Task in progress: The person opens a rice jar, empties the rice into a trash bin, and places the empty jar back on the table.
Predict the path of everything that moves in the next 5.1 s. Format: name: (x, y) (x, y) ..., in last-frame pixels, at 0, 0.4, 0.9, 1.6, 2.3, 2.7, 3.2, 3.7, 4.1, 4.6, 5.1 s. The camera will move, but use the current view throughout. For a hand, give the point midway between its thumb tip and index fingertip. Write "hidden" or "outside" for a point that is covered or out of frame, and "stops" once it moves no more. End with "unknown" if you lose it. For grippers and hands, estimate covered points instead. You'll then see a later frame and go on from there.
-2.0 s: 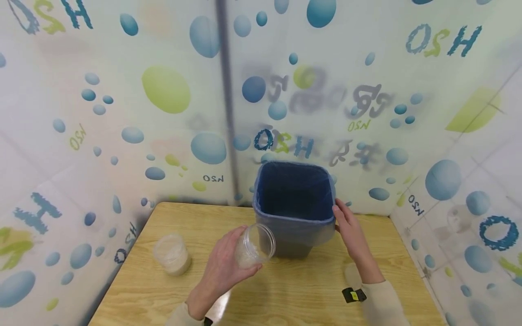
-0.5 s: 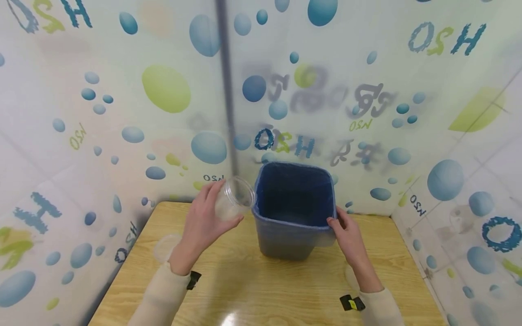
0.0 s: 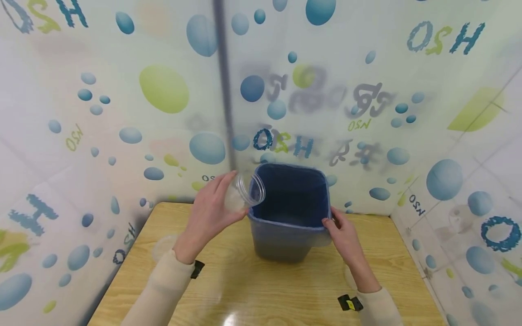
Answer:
clear plastic rice jar without lid: (244, 191) (246, 190) (249, 188) (250, 188) (252, 190) (255, 190) stops
left hand: (237, 192) (239, 191) (242, 188) (244, 189) (247, 189) (246, 185) stops

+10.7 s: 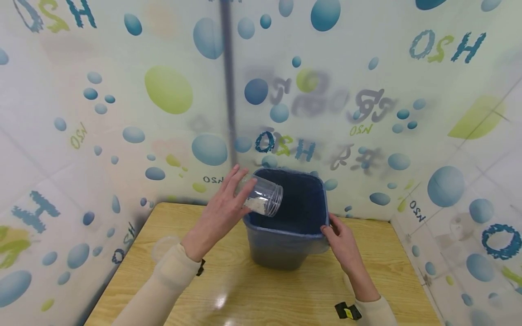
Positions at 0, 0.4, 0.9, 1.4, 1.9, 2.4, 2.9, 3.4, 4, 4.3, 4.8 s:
clear plastic rice jar without lid: (262, 196) (264, 196) (268, 199) (272, 203) (265, 197) (263, 200) stops
left hand: (248, 195) (250, 196) (254, 197) (259, 200) (251, 196) (253, 202) (251, 202) (252, 203) (246, 203) stops

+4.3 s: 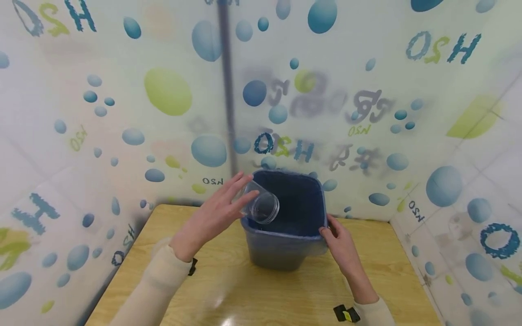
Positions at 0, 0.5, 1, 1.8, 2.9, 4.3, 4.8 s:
clear plastic rice jar without lid: (260, 202) (260, 201) (258, 200) (245, 199) (206, 208) (215, 239) (215, 240)
left hand: (245, 204) (245, 203) (245, 201) (232, 202) (203, 215) (212, 241) (212, 244)

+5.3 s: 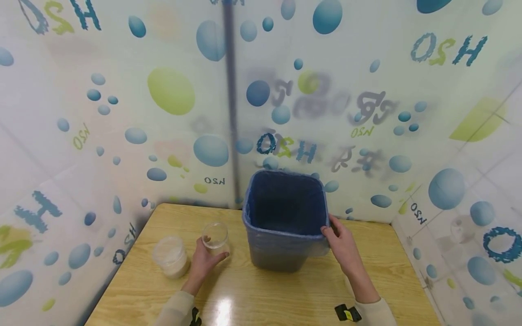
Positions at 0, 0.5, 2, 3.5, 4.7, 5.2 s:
clear plastic rice jar with lid: (171, 256) (171, 256) (171, 256) (171, 256) (174, 246) (194, 237)
left hand: (212, 246) (208, 242) (167, 241) (167, 259) (175, 246) (196, 239)
right hand: (320, 220) (320, 220) (328, 215) (348, 240) (351, 241) (356, 238)

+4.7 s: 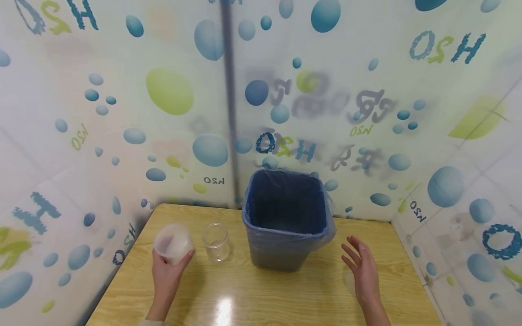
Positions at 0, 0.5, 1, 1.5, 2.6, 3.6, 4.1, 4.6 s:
clear plastic rice jar with lid: (174, 246) (194, 237) (232, 244) (262, 250) (279, 255) (280, 248) stops
left hand: (174, 246) (196, 239) (230, 246) (255, 252) (272, 255) (270, 246) (274, 242) (277, 244)
right hand: (351, 239) (356, 236) (362, 226) (337, 228) (279, 244) (281, 236) (281, 224) (284, 228)

